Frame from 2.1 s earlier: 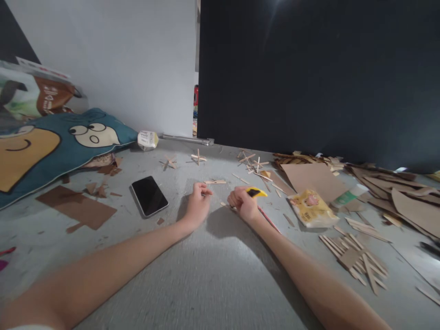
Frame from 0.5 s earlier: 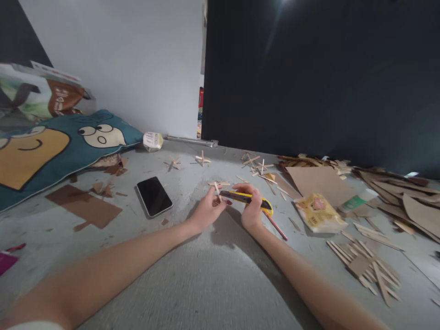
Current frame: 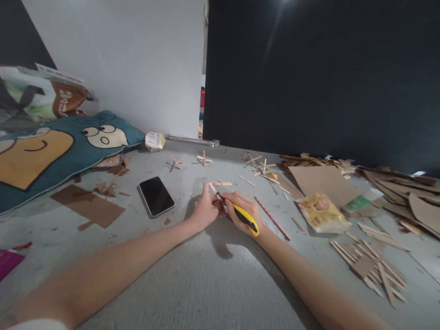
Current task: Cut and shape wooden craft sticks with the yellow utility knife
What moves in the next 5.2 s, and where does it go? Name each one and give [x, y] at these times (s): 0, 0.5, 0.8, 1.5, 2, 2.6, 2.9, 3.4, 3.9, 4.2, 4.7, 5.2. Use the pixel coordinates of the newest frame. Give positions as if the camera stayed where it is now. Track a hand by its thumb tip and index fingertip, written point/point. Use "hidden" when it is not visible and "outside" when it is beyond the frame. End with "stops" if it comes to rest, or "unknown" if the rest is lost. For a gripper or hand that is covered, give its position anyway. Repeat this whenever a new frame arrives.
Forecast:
yellow and black utility knife: [241, 215] [241, 217] [242, 218] [241, 221] [240, 219] [241, 220] [243, 217] [245, 212] [242, 212] [245, 210] [245, 207] [245, 199]
left hand: [226, 204]/[218, 188] [224, 210]/[219, 195] [226, 210]/[220, 197] [228, 212]/[223, 195] [227, 211]/[223, 195] [224, 215]/[222, 198] [226, 212]/[224, 199] [225, 215]/[226, 200] [226, 214]/[225, 197] [226, 213]/[225, 197] [227, 210]/[226, 191] [225, 187]/[224, 194]
right hand: [228, 203]/[218, 199] [228, 205]/[217, 203] [228, 203]/[217, 202] [228, 204]/[217, 202] [226, 203]/[216, 203] [228, 204]/[217, 202] [228, 202]/[218, 203] [229, 199]/[220, 202] [228, 200]/[218, 202] [229, 198]/[219, 200] [229, 194]/[220, 198] [229, 192]/[230, 207]

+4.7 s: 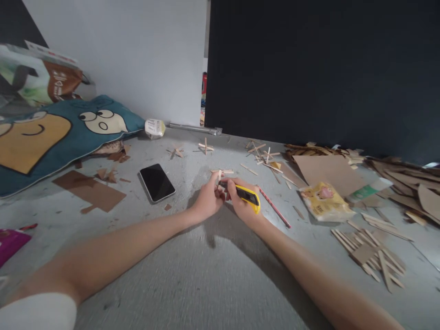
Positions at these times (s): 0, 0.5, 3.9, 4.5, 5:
yellow and black utility knife: [245, 194] [245, 186] hidden hidden [264, 210]
left hand: [227, 197]/[227, 179] [225, 174]/[224, 182] [222, 186]/[222, 177] [221, 189]/[223, 178] [223, 189]/[223, 168]
right hand: [229, 181]/[220, 185] [230, 179]/[230, 194] unknown

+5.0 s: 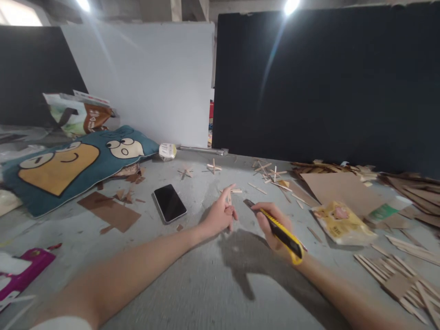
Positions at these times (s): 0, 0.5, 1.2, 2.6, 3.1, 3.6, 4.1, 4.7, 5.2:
yellow and black utility knife: [278, 231] [267, 230] [264, 227] [263, 226] [264, 221] [265, 220] [266, 215] [267, 212] [267, 210]
left hand: [235, 208]/[234, 187] [238, 210]/[228, 186] [235, 207]/[229, 186] [237, 208]/[241, 194] stops
right hand: [260, 214]/[255, 213] [251, 220]/[246, 208] [253, 221]/[245, 212] [253, 220]/[245, 210] [254, 218]/[245, 208] [254, 218]/[245, 206] [255, 215]/[246, 203] [255, 209]/[247, 202] [257, 206]/[247, 201]

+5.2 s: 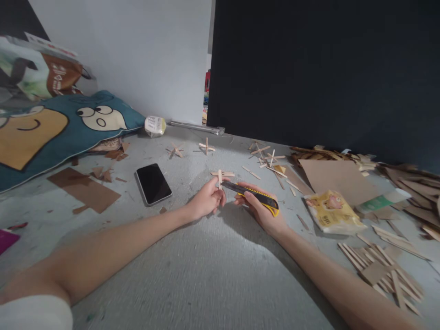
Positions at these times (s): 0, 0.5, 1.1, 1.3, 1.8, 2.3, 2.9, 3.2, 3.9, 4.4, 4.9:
yellow and black utility knife: [256, 196] [255, 201] [255, 201] [255, 202] [252, 201] [250, 202] [251, 203] [259, 192] stops
wooden craft stick: [220, 181] [221, 186] [220, 186] [220, 187] [218, 186] [217, 186] [218, 185] [231, 186] [237, 189] [231, 195] [233, 195]
left hand: [223, 194]/[230, 181] [225, 183]/[231, 181] [225, 178]/[227, 185] [223, 176]/[225, 182] [221, 174]/[221, 184] [221, 174]/[219, 184] [223, 177]/[222, 185] [230, 184]/[225, 188] [233, 188]/[232, 197] [236, 192]/[234, 202] [237, 192]/[231, 199]
right hand: [245, 193]/[236, 186] [244, 197]/[237, 190] [244, 197]/[236, 191] [242, 198]/[235, 191] [240, 198]/[232, 192] [242, 200]/[233, 191] [241, 200]/[235, 190] [249, 191]/[249, 176] [245, 188]/[242, 190] stops

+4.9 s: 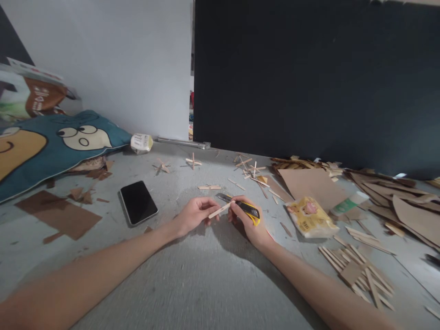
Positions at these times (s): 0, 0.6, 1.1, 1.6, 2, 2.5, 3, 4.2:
yellow and black utility knife: [244, 207] [242, 208] [243, 208] [242, 209] [243, 210] [242, 211] [240, 212] [242, 220]
wooden craft stick: [220, 210] [220, 211] [220, 214] [221, 216] [222, 218] [223, 220] [224, 225] [222, 227]
left hand: [223, 206]/[219, 214] [224, 206]/[220, 212] [225, 209]/[221, 214] [226, 211]/[220, 218] [227, 213]/[224, 222] [228, 215]/[222, 225] [228, 222]/[220, 229] [230, 219]/[221, 226]
right hand: [231, 203]/[230, 207] [230, 202]/[229, 206] [231, 203]/[229, 207] [230, 204]/[229, 208] [231, 204]/[229, 208] [230, 204]/[228, 209] [227, 208]/[226, 211] [230, 214]/[229, 216]

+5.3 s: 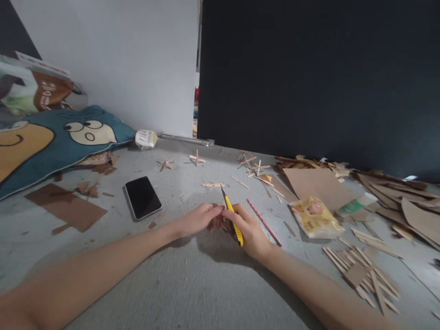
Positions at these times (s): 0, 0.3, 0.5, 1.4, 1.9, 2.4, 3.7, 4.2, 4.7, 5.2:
yellow and black utility knife: [233, 218] [226, 214] [231, 209] [235, 201] [235, 201] [235, 201] [237, 198] [239, 203] [236, 203] [234, 203]
wooden craft stick: [221, 202] [220, 197] [217, 193] [220, 190] [218, 189] [217, 188] [214, 187] [225, 208] stops
left hand: [226, 206]/[221, 225] [223, 206]/[222, 213] [224, 201]/[219, 209] [219, 194]/[218, 205] [217, 193]/[216, 205] [217, 194]/[216, 205] [215, 192]/[215, 203] [225, 212]/[226, 219] [223, 212]/[226, 218] [220, 215]/[222, 220]
right hand: [230, 223]/[217, 216] [230, 224]/[213, 215] [234, 221]/[217, 209] [232, 203]/[227, 194] [231, 202]/[226, 194] [231, 202]/[225, 195] [236, 200]/[232, 196] [228, 206]/[230, 208] stops

